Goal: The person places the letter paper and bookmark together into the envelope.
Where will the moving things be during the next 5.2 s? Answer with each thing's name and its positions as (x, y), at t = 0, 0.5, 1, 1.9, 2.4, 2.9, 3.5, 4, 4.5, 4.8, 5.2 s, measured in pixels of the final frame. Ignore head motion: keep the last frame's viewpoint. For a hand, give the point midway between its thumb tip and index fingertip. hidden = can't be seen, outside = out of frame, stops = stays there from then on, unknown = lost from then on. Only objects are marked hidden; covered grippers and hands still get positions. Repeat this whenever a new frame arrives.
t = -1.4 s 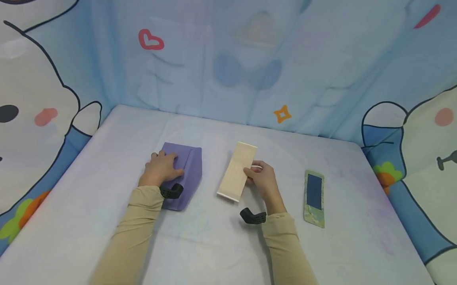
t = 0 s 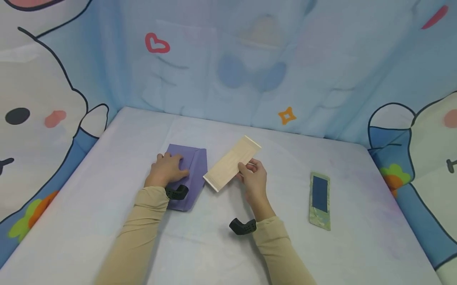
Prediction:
cream folded letter paper: (232, 164) (225, 167) (220, 169) (210, 174) (204, 178) (200, 180) (199, 181) (198, 181) stops
right hand: (254, 161) (248, 162) (242, 164) (233, 168) (227, 171) (224, 172) (221, 174) (211, 180) (204, 193) stops

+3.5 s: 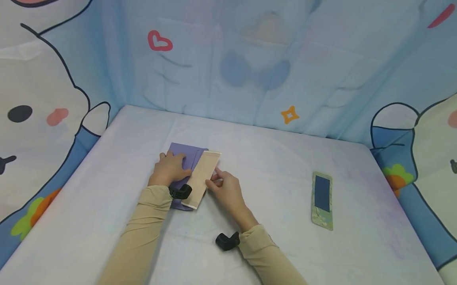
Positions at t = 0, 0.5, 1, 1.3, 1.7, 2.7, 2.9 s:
right hand: (224, 173) (213, 180) (207, 192) (206, 192) (206, 192) (208, 195) (208, 196)

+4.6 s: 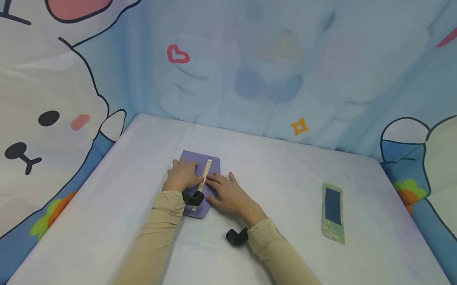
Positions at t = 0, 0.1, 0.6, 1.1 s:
right hand: (220, 187) (219, 187) (219, 178) (216, 187)

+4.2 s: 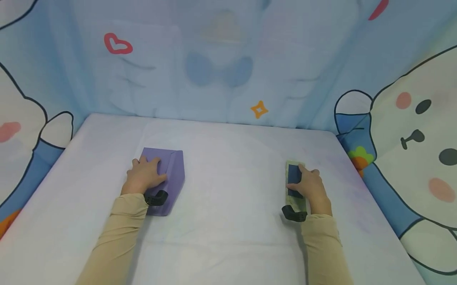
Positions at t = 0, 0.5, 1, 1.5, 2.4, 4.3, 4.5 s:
green and navy bookmark: (296, 188) (296, 188) (293, 187) (289, 186) (284, 184) hidden (268, 177)

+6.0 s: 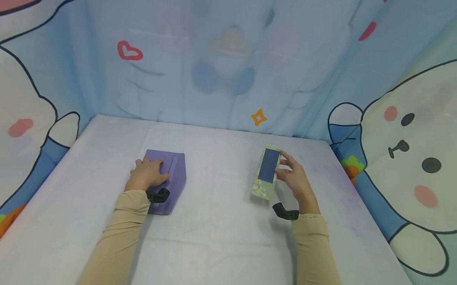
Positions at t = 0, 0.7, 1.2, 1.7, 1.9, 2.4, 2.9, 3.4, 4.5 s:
green and navy bookmark: (267, 173) (264, 166) (259, 165) (256, 165) (255, 166) (251, 168) (249, 166) (241, 167) (225, 167)
right hand: (290, 159) (289, 154) (283, 153) (280, 152) (278, 153) (273, 155) (271, 155) (264, 157) (250, 159)

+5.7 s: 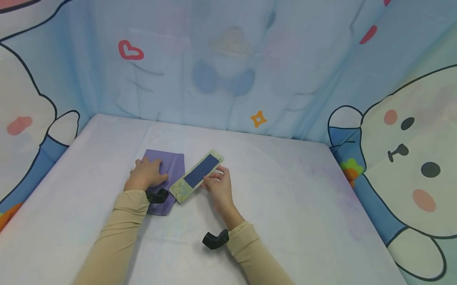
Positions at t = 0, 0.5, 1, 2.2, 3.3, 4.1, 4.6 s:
green and navy bookmark: (197, 176) (190, 182) (184, 187) (174, 185) (174, 186) (173, 185) (170, 184)
right hand: (223, 171) (216, 174) (211, 176) (199, 184) (193, 188) (193, 185) (197, 172)

